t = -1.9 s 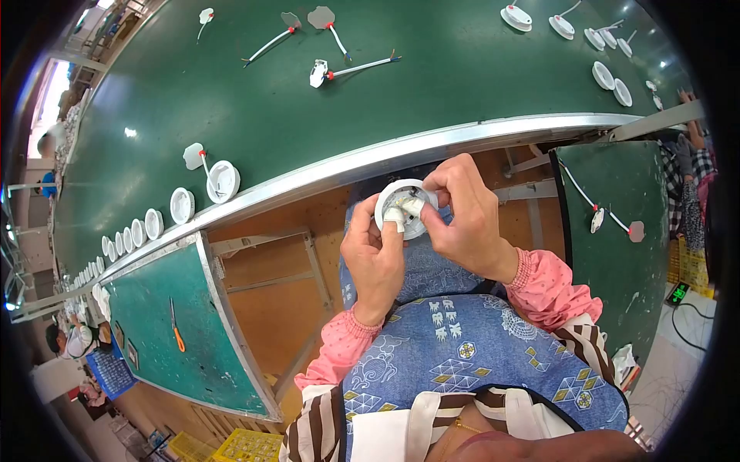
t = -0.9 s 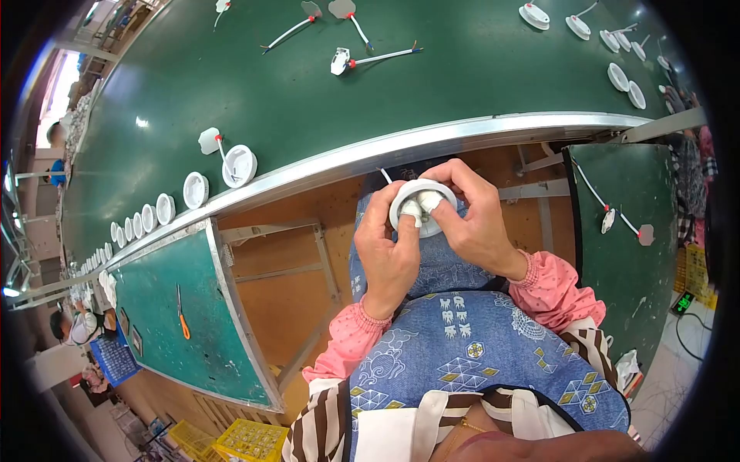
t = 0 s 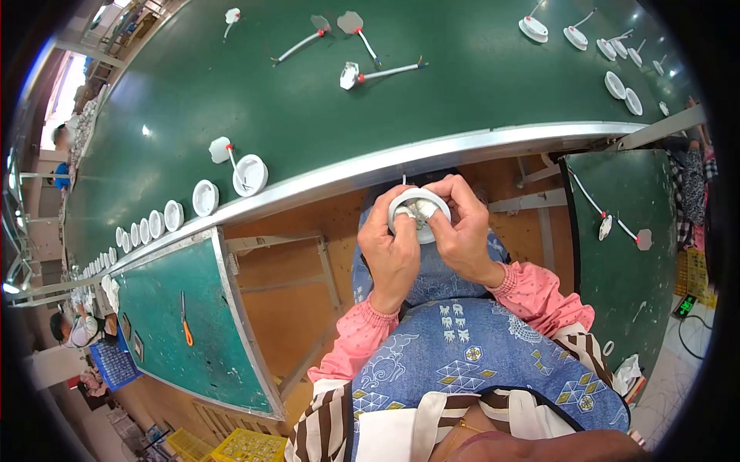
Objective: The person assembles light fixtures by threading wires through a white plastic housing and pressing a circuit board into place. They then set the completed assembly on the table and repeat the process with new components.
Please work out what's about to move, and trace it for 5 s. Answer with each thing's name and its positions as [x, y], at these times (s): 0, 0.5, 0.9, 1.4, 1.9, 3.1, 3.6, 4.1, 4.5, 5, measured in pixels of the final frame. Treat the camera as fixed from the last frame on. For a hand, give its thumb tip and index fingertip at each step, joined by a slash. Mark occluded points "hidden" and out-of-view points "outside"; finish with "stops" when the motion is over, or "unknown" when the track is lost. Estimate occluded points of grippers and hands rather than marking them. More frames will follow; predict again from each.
white round light fixture with wire: [419, 215] [429, 212] [480, 101] [497, 20] [521, 22] stops
circuit board with white wire: [320, 24] [320, 24] [320, 24] [325, 28] [313, 22] [438, 182] [469, 181] [528, 150] [533, 149] [558, 153]
white round plastic housing: [250, 174] [250, 174] [250, 174] [250, 174] [250, 174] [250, 174] [250, 174] [250, 174] [427, 114] [530, 84]
circuit board with white wire: [220, 149] [220, 149] [220, 149] [220, 149] [220, 149] [220, 149] [220, 149] [220, 149] [336, 146] [420, 107]
left hand: [403, 215]/[407, 191] [414, 211]/[417, 184] [356, 165]/[362, 122] [319, 38]/[320, 33] [305, 41]/[308, 39] [418, 206]/[425, 218] [409, 234]/[418, 224] [296, 194]/[255, 154] [447, 133]/[395, 83] [439, 141]/[436, 109]
right hand: [428, 208]/[426, 198] [435, 203]/[432, 193] [495, 102]/[485, 85] [494, 21]/[489, 7] [381, 77]/[373, 59] [441, 179]/[430, 176] [479, 176]/[469, 172] [534, 148]/[521, 138] [542, 150]/[529, 142] [565, 157]/[554, 145]

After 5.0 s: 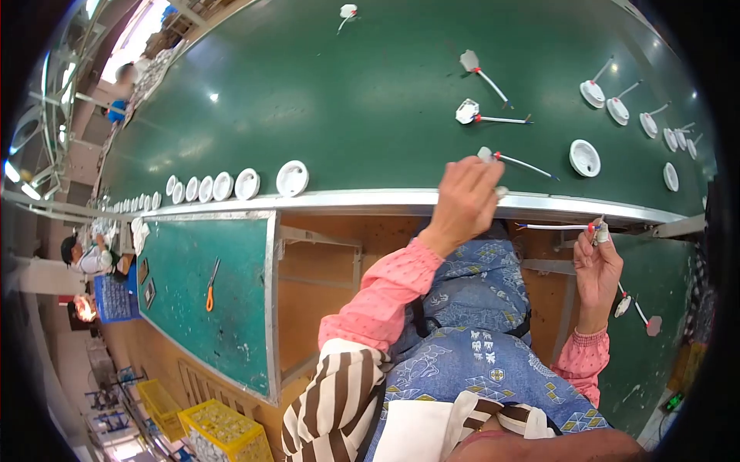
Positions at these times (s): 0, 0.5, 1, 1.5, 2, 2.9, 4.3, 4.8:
circuit board with white wire: [598, 230] [547, 215] [541, 195] [509, 195] [515, 213] [478, 207] [506, 249] [506, 283]
circuit board with white wire: [487, 156] [506, 163] stops
white round plastic housing: [293, 178] [303, 174] [398, 141] [434, 171] [444, 178] [459, 198] [505, 242] [499, 284]
left hand: [497, 194]/[502, 164] [310, 181]/[290, 149] [386, 169]/[383, 120] [434, 200]/[427, 141] [451, 207]/[431, 148] [458, 222]/[453, 166] [477, 253]/[483, 250] [472, 288]/[475, 301]
right hand: [603, 235]/[596, 222] [556, 218]/[545, 206] [552, 198]/[542, 183] [521, 197]/[514, 186] [526, 221]/[523, 208] [492, 221]/[495, 205] [513, 258]/[522, 224] [490, 304]/[484, 272]

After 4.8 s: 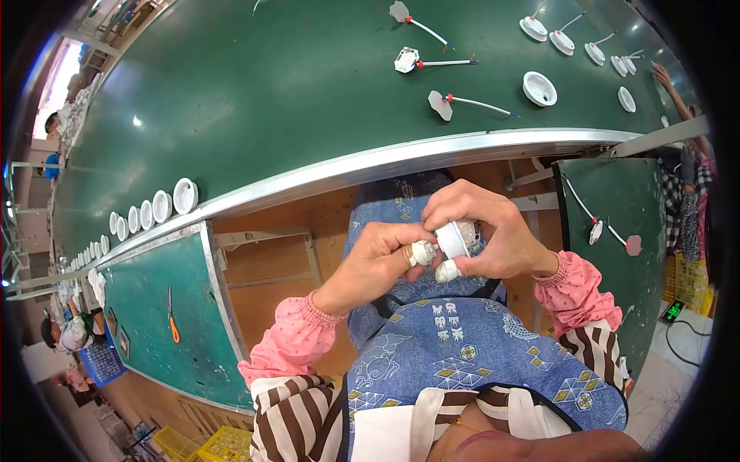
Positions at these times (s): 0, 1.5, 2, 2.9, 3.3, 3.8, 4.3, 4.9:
circuit board with white wire: [466, 236] [442, 239] [430, 230] hidden hidden [420, 226] hidden hidden
white round plastic housing: [458, 239] [442, 239] [431, 231] [418, 228] [421, 239] [425, 235] [418, 270] [433, 286]
left hand: [428, 250]/[435, 264] [426, 243]/[434, 251] [412, 232]/[417, 237] [400, 236]/[406, 247] [398, 236]/[408, 238] [354, 211]/[363, 230] [389, 223]/[408, 233] [414, 251]/[419, 266]
right hand: [453, 263]/[436, 229] [431, 221]/[425, 226] [420, 205]/[411, 216] [407, 217]/[409, 211] [410, 223]/[409, 231] [413, 201]/[406, 228] [401, 237]/[395, 268] [412, 256]/[403, 281]

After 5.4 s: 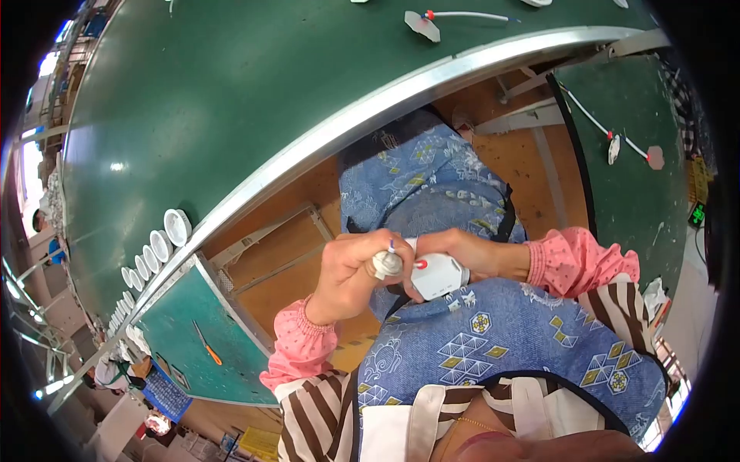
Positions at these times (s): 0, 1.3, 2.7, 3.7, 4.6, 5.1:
white round plastic housing: [438, 276] [402, 230] [399, 197] [402, 193] [396, 191] [396, 199]
left hand: [396, 254]/[402, 271] [332, 208]/[352, 211] [388, 222]/[391, 219] [328, 252]/[322, 223] [394, 207]/[375, 182] [385, 204]/[380, 187]
right hand: [408, 247]/[403, 278] [377, 196]/[375, 223] [379, 178]/[388, 194] [403, 242]/[371, 169] [422, 187]/[414, 177] [406, 188]/[394, 174]

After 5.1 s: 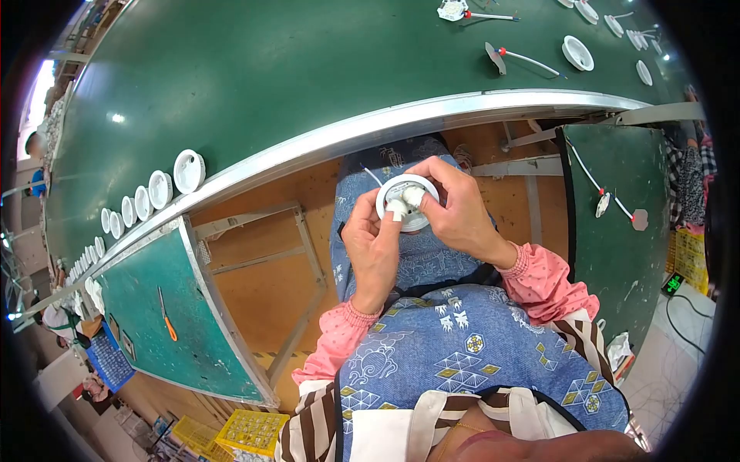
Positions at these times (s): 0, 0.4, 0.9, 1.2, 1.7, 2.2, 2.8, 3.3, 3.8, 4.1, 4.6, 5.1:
circuit board with white wire: [406, 201] [409, 206] [412, 209] [413, 205] [414, 191] [416, 204] hidden hidden hidden [388, 208] [393, 206] [400, 201]
white round plastic housing: [407, 202] [409, 208] [412, 208] [412, 205] [415, 192] [416, 204] [453, 197] [430, 216] [416, 195] [388, 208] [393, 205] [398, 201]
left hand: [395, 205]/[393, 189] [395, 208]/[393, 197] [397, 207]/[394, 192] [400, 203]/[399, 188] [404, 195]/[400, 170] [405, 207]/[400, 175] [411, 189]/[420, 179] [394, 182]/[402, 185] [369, 183]/[380, 180] [361, 193]/[380, 176] [382, 210]/[379, 180] [390, 205]/[392, 173]
right hand: [418, 194]/[411, 179] [416, 200]/[412, 192] [417, 195]/[416, 189] [423, 196]/[417, 187] [424, 185]/[422, 173] [418, 198]/[413, 187] [453, 179]/[419, 188] [436, 175]/[410, 191] [420, 188]/[395, 171] [409, 200]/[392, 170] [407, 199]/[398, 182] [409, 192]/[405, 178]

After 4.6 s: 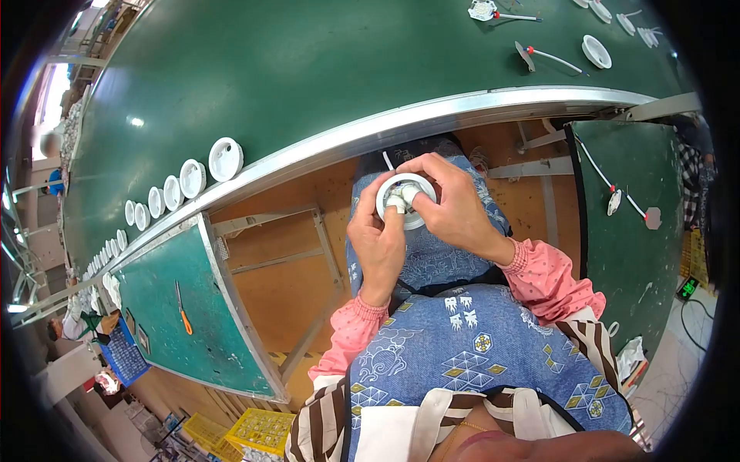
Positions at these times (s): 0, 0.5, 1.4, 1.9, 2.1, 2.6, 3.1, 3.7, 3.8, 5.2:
circuit board with white wire: [525, 55] [525, 55] [529, 29] [489, 26] [438, 48] [484, 47] [406, 64] [348, 1] outside outside
white round plastic housing: [406, 200] [411, 196] [339, 29] stops
circuit board with white wire: hidden outside outside outside outside [503, 101] [383, 112] outside outside [474, 133]
white round plastic housing: [225, 159] [225, 159] [225, 159] [225, 159] [225, 159] [225, 159] [225, 159] [333, 93] [368, 76] [606, 29]
white round plastic housing: [192, 178] [192, 178] [192, 178] [192, 178] [192, 178] [192, 178] [192, 178] [253, 122] [282, 103] [583, 30]
left hand: [395, 203]/[392, 175] [402, 198]/[404, 168] outside outside outside [403, 126]/[410, 124] [301, 190]/[268, 155] [327, 128]/[310, 78] [361, 112]/[344, 60] [447, 159]/[458, 158]
right hand: [418, 192]/[409, 176] [420, 186]/[416, 173] [533, 46]/[527, 27] [494, 53]/[488, 28] [439, 79]/[434, 53] [505, 98]/[464, 63] [392, 111]/[366, 105] [370, 0]/outside outside [479, 152]/[453, 113]

